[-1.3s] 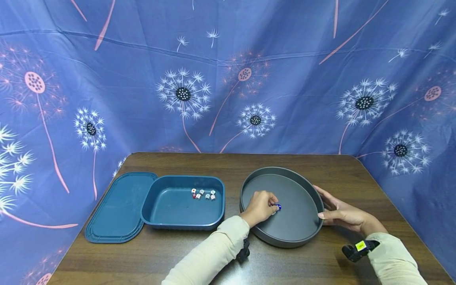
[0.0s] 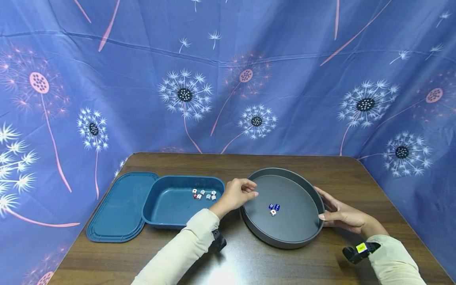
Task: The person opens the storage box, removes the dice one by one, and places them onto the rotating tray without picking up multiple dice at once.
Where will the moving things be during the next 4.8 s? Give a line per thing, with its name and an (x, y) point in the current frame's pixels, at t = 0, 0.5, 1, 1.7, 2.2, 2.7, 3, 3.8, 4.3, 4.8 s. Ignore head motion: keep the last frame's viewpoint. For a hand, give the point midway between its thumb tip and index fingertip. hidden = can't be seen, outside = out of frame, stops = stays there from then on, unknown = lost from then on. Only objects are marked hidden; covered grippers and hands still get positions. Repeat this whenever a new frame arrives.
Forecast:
red die: (195, 196) hidden hidden (195, 196) (195, 196) (195, 196) (195, 196) (192, 191) (209, 185) (246, 190)
left hand: (262, 192) (229, 186) (201, 191) (196, 199) (196, 200) (197, 200) (197, 200) (194, 195) (214, 188) (250, 194)

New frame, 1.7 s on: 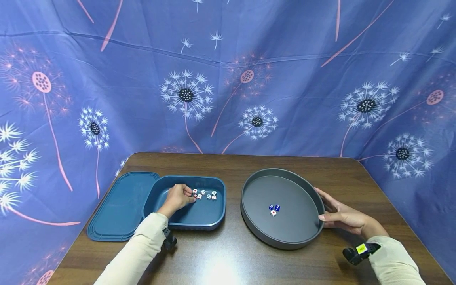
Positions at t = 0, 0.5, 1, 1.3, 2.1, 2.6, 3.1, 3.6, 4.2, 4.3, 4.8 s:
red die: (195, 196) (195, 196) (195, 196) (195, 196) (192, 191) (209, 185) (247, 190) (263, 201) (267, 206) stops
left hand: (196, 199) (197, 200) (197, 200) (197, 200) (195, 195) (214, 188) (251, 194) (268, 205) (272, 209) stops

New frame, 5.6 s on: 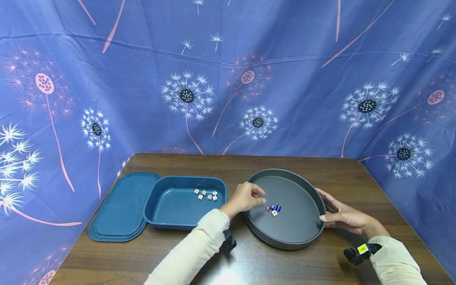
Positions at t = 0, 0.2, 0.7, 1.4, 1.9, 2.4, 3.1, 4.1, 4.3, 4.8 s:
left hand: (270, 199) (265, 195) (241, 188) (202, 185) (197, 191) (198, 194) (200, 195) (199, 195) stops

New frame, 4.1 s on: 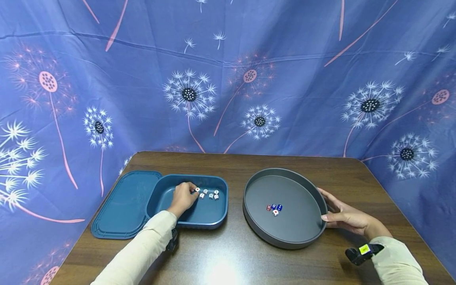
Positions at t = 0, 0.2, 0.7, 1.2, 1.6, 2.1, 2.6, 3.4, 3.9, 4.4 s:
white die: (197, 189) (196, 190) (194, 188) (218, 183) (245, 189) (268, 204) (270, 211) stops
left hand: (200, 193) (199, 194) (198, 192) (222, 187) (250, 193) (273, 207) (275, 215) (274, 210) (260, 197) (234, 189)

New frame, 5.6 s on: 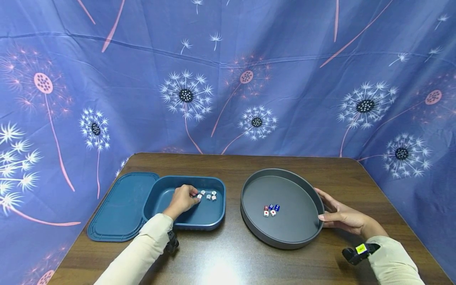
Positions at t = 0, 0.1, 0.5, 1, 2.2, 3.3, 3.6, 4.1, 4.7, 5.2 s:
white die: (199, 196) (199, 196) (200, 197) (199, 196) (210, 185) (264, 196) (269, 198) stops
left hand: (202, 199) (203, 199) (203, 200) (203, 200) (215, 189) (271, 198) (275, 200) (274, 202) (274, 201) (270, 195)

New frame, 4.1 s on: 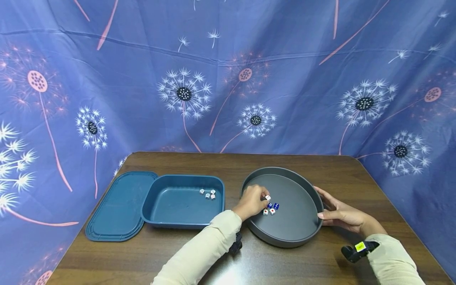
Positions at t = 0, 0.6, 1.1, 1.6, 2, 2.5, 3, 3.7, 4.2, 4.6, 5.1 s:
left hand: (273, 200) (273, 200) (270, 194) (254, 187) (238, 184) (215, 186) (205, 192) stops

